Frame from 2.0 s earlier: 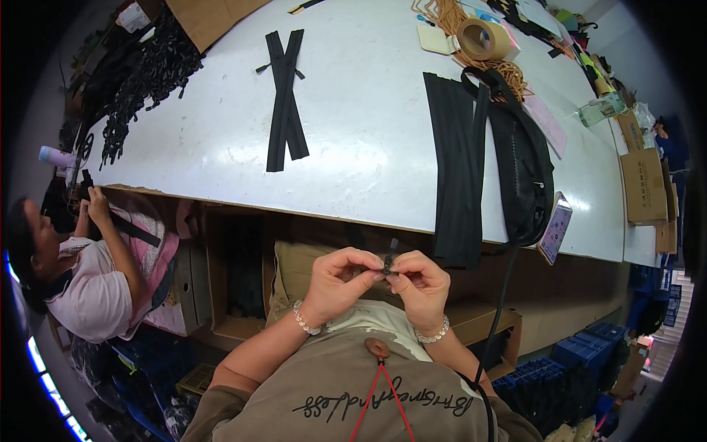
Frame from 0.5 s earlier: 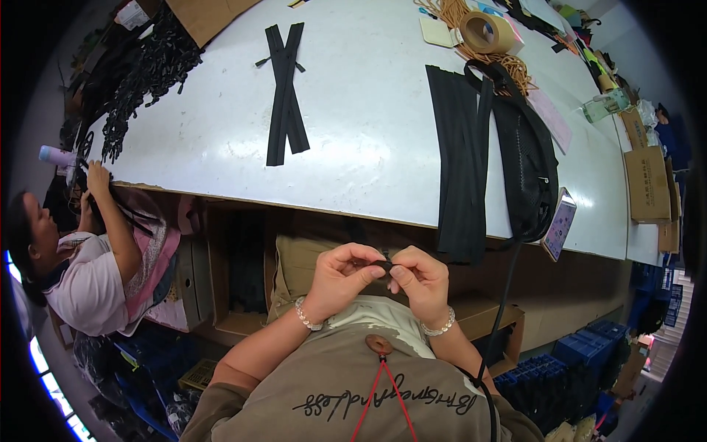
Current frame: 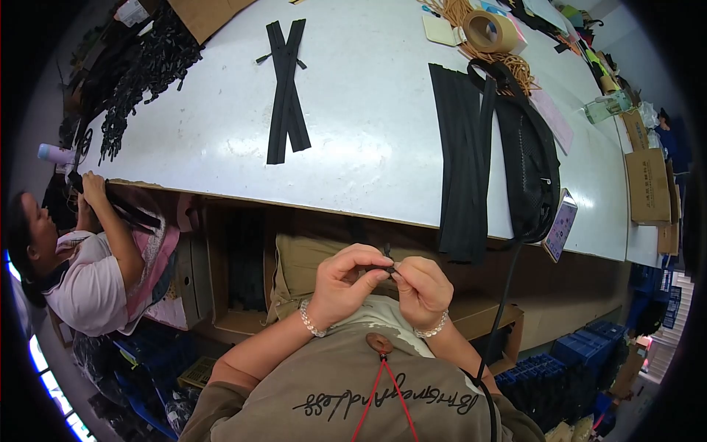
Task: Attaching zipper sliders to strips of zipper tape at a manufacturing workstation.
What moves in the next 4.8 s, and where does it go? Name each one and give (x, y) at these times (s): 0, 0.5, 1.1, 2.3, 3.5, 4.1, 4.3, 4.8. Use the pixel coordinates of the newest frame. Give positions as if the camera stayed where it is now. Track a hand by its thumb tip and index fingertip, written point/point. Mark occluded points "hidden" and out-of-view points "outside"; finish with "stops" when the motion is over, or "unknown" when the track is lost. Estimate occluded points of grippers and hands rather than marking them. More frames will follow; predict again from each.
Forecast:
black zipper tape strip: (386, 271) (383, 237) (382, 241) (384, 257) (388, 260) (386, 262) (387, 252) (390, 261)
black zipper slider with pull tab: (389, 261) hidden hidden (391, 247) hidden hidden (389, 237) (383, 232)
left hand: (384, 275)/(388, 262) (378, 236)/(379, 233) (379, 237)/(380, 234) (378, 261)/(375, 255) (384, 259)/(394, 254) (379, 252)/(390, 247) stops
right hand: (397, 270)/(399, 266) (393, 236)/(392, 234) (395, 234)/(395, 235) (391, 265)/(397, 256) (386, 269)/(389, 272) (385, 262)/(396, 269) stops

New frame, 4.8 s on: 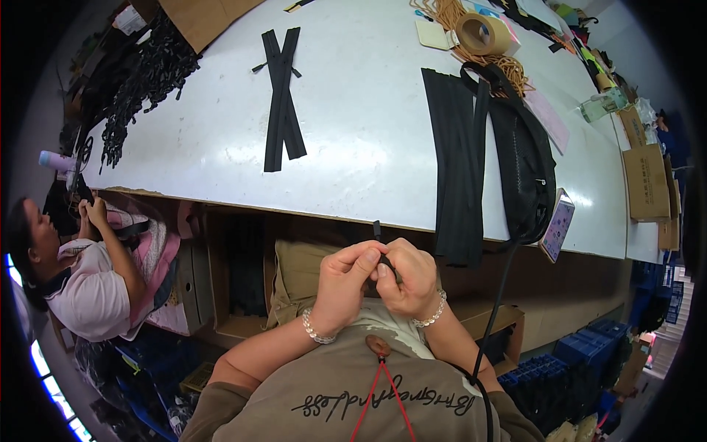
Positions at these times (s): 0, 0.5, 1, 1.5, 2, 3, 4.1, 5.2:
black zipper tape strip: (386, 264) (383, 275) (383, 264) (373, 243) (376, 262) (373, 254) (374, 265) (380, 268)
black zipper slider with pull tab: (378, 235) (384, 257) (391, 244) (388, 241) (376, 252) (382, 254) hidden (379, 258)
left hand: (376, 255)/(387, 250) (379, 278)/(380, 268) (372, 256)/(386, 255) (372, 249)/(383, 228) (372, 269)/(373, 249) (368, 260)/(373, 242) (369, 261)/(376, 256) (374, 270)/(380, 258)
right hand: (385, 264)/(390, 267) (386, 278)/(391, 271) (381, 270)/(385, 273) (392, 257)/(392, 251) (383, 267)/(386, 254) (380, 269)/(385, 259) (381, 267)/(386, 276) (390, 269)/(390, 265)

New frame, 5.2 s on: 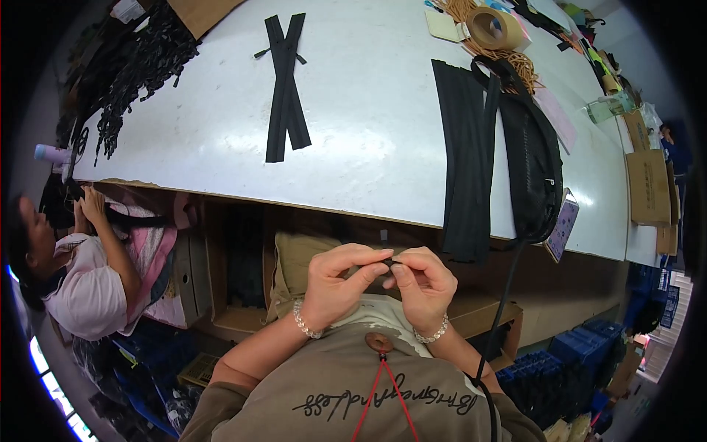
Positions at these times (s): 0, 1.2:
black zipper tape strip: (388, 265) (381, 244)
left hand: (381, 268)/(387, 256) (376, 230)/(379, 231)
right hand: (397, 267)/(397, 262) (393, 233)/(391, 233)

